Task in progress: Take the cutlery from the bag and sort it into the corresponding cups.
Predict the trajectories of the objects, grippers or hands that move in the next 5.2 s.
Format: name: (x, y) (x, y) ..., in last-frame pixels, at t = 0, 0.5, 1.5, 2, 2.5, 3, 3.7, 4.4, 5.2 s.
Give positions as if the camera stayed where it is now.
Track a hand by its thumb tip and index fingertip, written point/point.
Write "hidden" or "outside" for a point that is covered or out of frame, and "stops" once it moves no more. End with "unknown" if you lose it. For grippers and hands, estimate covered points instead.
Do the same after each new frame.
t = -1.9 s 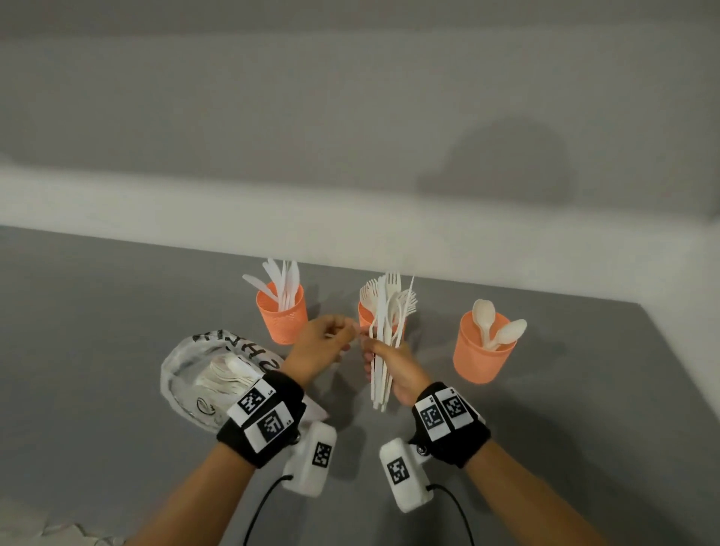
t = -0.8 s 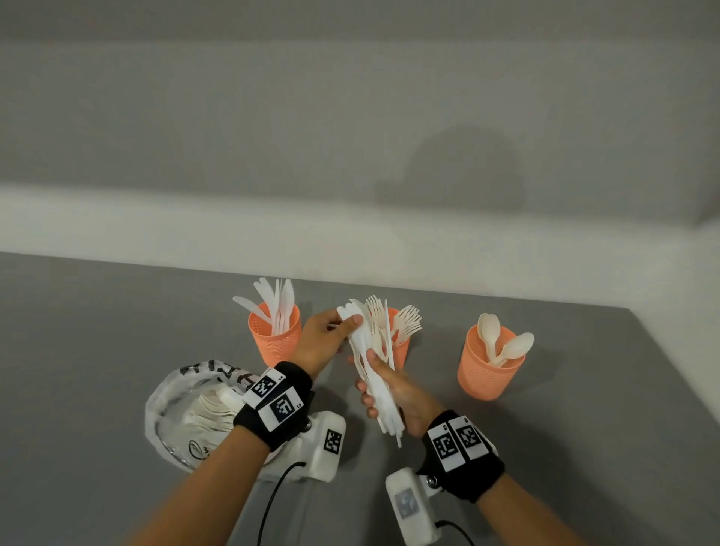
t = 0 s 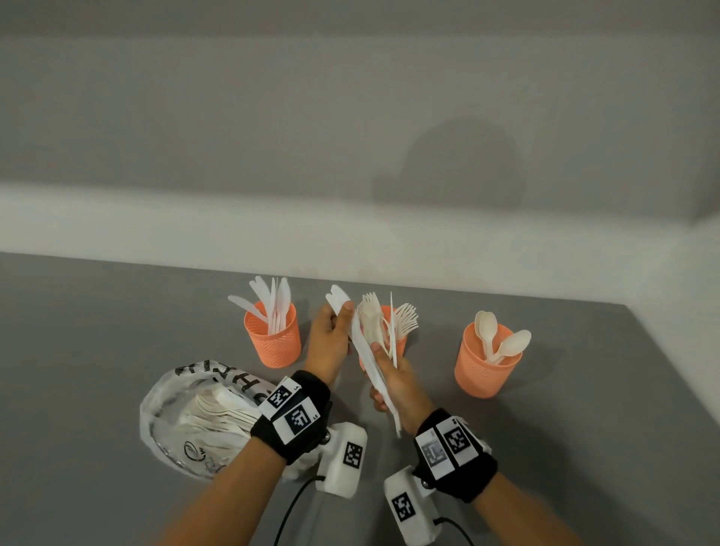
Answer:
bunch of white plastic cutlery: (381, 355) (377, 353) (370, 348) (374, 348) (373, 348) (372, 338) (374, 346) (383, 340) (371, 318)
few white plastic knives: (358, 335) (268, 288) (233, 239) (257, 291) hidden hidden hidden hidden hidden
left hand: (348, 301)/(354, 313) (257, 227)/(259, 256) (234, 206)/(237, 243) (272, 274)/(269, 294) (329, 284)/(331, 290) (362, 302)/(348, 301) (227, 252)/(225, 238) (358, 301)/(351, 327) (376, 294)/(380, 307)
right hand: (373, 340)/(365, 350) (364, 347)/(358, 356) (351, 346)/(359, 362) (355, 345)/(359, 355) (360, 346)/(356, 323) (354, 353)/(355, 327) (364, 335)/(350, 348) (383, 328)/(372, 326) (380, 342)/(379, 323)

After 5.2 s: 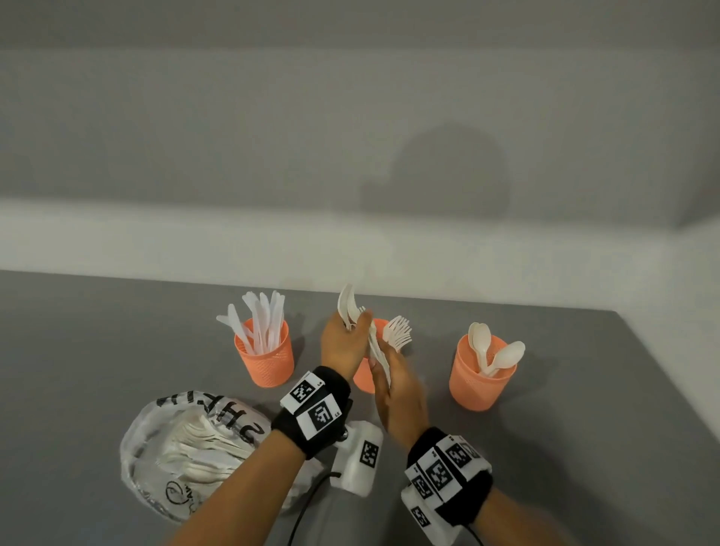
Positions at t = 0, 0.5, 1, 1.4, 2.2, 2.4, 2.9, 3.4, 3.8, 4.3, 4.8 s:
bunch of white plastic cutlery: (364, 332) (286, 293) (366, 355) (353, 303) (369, 332) stops
bunch of white plastic cutlery: hidden hidden hidden hidden hidden hidden hidden hidden (213, 434) (209, 451) (220, 446)
white printed plastic bag: (202, 455) (202, 455) (202, 455) (202, 455) (202, 455) (202, 455) (203, 470) (212, 448) (214, 446) (210, 457) (222, 458)
left hand: (369, 309)/(373, 322) (279, 264)/(293, 269) (373, 339)/(384, 334) (364, 285)/(368, 294) (350, 296)/(360, 279) (286, 299)/(303, 278) (154, 431)/(168, 427) (164, 464)/(173, 428) (164, 476)/(173, 434) (152, 477)/(166, 438) (156, 466)/(170, 435)
right hand: (374, 358)/(372, 337) (398, 364)/(388, 350) (384, 362)/(383, 332) (377, 351)/(382, 331) (364, 382)/(357, 376) (302, 418)/(302, 404) (266, 449)/(246, 447) (239, 455)/(232, 444) (217, 486)/(230, 404) (212, 493)/(224, 423) (222, 488)/(237, 438)

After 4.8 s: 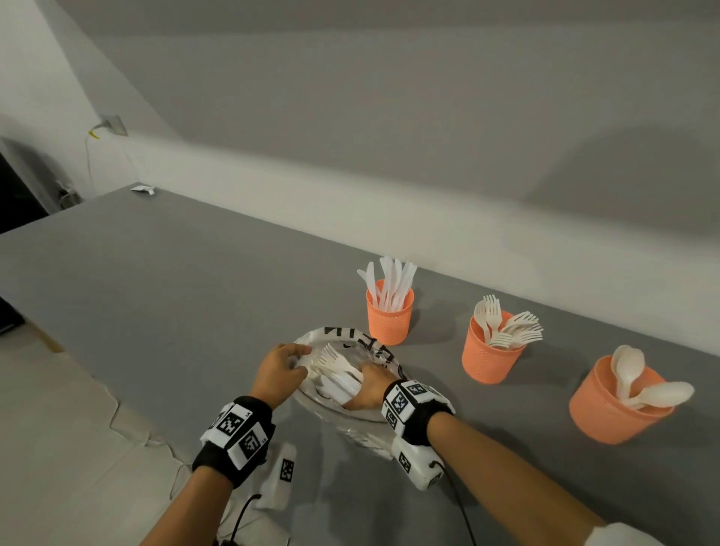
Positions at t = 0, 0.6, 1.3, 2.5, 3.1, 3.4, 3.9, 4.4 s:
bunch of white plastic cutlery: (340, 375) (343, 379) (335, 359) (432, 296) (543, 309) (497, 324) (502, 340) (504, 338)
left hand: (298, 370)/(310, 351) (295, 377)/(308, 358) (295, 362)/(307, 349) (369, 313)/(385, 319) (515, 302)/(525, 333) (535, 313)/(530, 321) (504, 308)/(506, 313) (470, 298)/(477, 307)
right hand: (338, 408)/(352, 375) (334, 410)/(358, 369) (327, 395)/(338, 369) (410, 272)/(413, 285) (513, 314)/(519, 314) (479, 347)/(484, 330) (495, 317)/(477, 330) (484, 327)/(467, 329)

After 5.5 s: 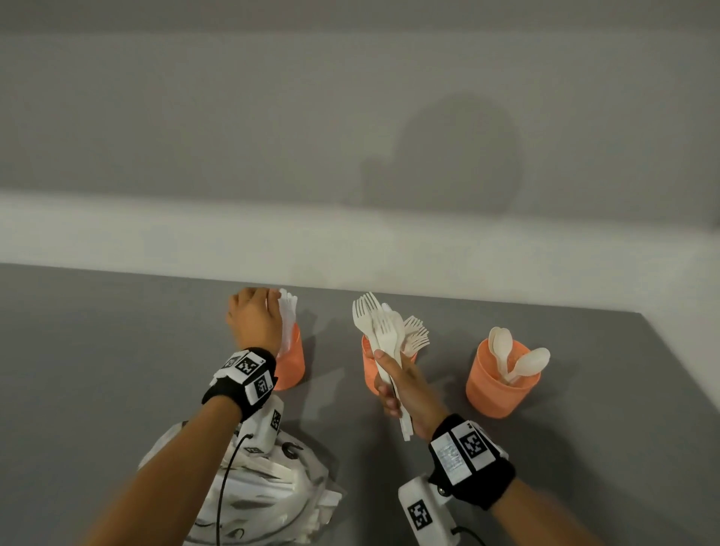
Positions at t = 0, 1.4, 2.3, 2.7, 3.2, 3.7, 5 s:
bunch of white plastic cutlery: (389, 355) (394, 368) (382, 376) (375, 371) (387, 365) (378, 362) (396, 368)
white plastic knife: hidden hidden hidden (315, 283) (261, 319) hidden hidden
left hand: (268, 291)/(272, 297) (237, 206)/(246, 213) (356, 335)/(356, 341) (259, 238)/(265, 241) (248, 306)/(250, 310) (370, 321)/(384, 339) (374, 325)/(389, 343)
right hand: (375, 351)/(368, 351) (372, 376)/(366, 372) (353, 382)/(355, 381) (352, 376)/(351, 392) (367, 356)/(362, 374) (361, 352)/(355, 376) (405, 354)/(387, 389)

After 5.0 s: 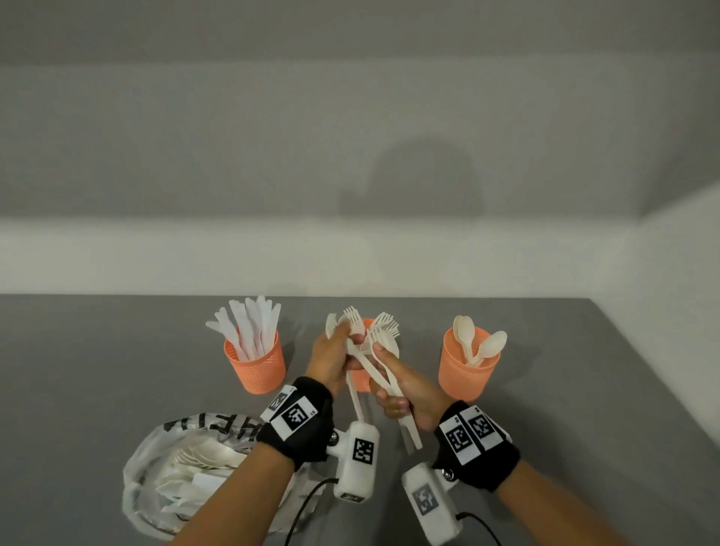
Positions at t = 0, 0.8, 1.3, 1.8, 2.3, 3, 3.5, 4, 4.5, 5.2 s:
bunch of white plastic cutlery: (371, 362) (364, 356) (317, 296) (356, 318) (373, 322) (366, 330) stops
bunch of white plastic cutlery: hidden hidden hidden hidden hidden hidden hidden (218, 477) (209, 471) (220, 449)
white printed plastic bag: (202, 475) (202, 475) (202, 475) (202, 475) (202, 475) (202, 475) (202, 475) (227, 473) (222, 480) (226, 467)
white plastic spoon: hidden (417, 356) (518, 296) (468, 326) hidden hidden hidden hidden hidden hidden
left hand: (346, 319)/(360, 334) (358, 327)/(375, 334) (328, 264)/(320, 275) (369, 296)/(362, 293) (370, 301)/(367, 316) (403, 316)/(373, 316) (232, 322)/(227, 313) (172, 496)/(176, 466) (146, 499)/(159, 465) (151, 467)/(158, 448)
right hand: (374, 341)/(359, 373) (405, 349)/(392, 346) (504, 291)/(498, 286) (476, 325)/(465, 305) (452, 322)/(464, 312) (436, 352)/(454, 308) (253, 410)/(243, 410) (222, 520)/(235, 432) (213, 503)/(230, 477) (233, 461)/(236, 447)

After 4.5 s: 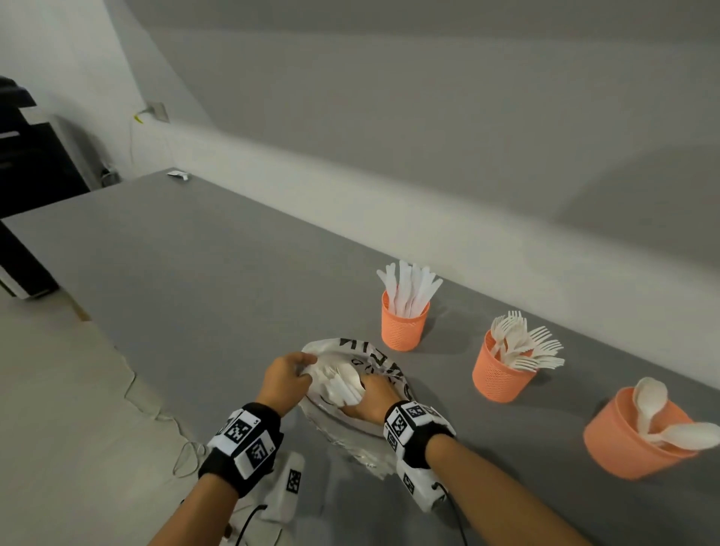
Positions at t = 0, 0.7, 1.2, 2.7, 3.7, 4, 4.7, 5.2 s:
bunch of white plastic cutlery: (341, 385) (353, 374) (366, 362) (559, 347) (516, 358) (508, 357) (516, 361) (509, 352)
few white plastic knives: hidden hidden hidden hidden hidden hidden (473, 342) (490, 313)
left hand: (301, 378)/(314, 360) (311, 358)/(316, 347) (316, 351)/(318, 344) (541, 382)/(560, 380) (517, 339)/(513, 355) (496, 327)/(507, 342) (476, 322)/(480, 338) (516, 331)/(507, 331)
right hand: (336, 409)/(352, 399) (360, 388)/(364, 379) (362, 366)/(357, 356) (532, 328)/(535, 333) (494, 348)/(479, 349) (493, 344)/(476, 349) (491, 345)/(479, 342) (484, 345)/(481, 343)

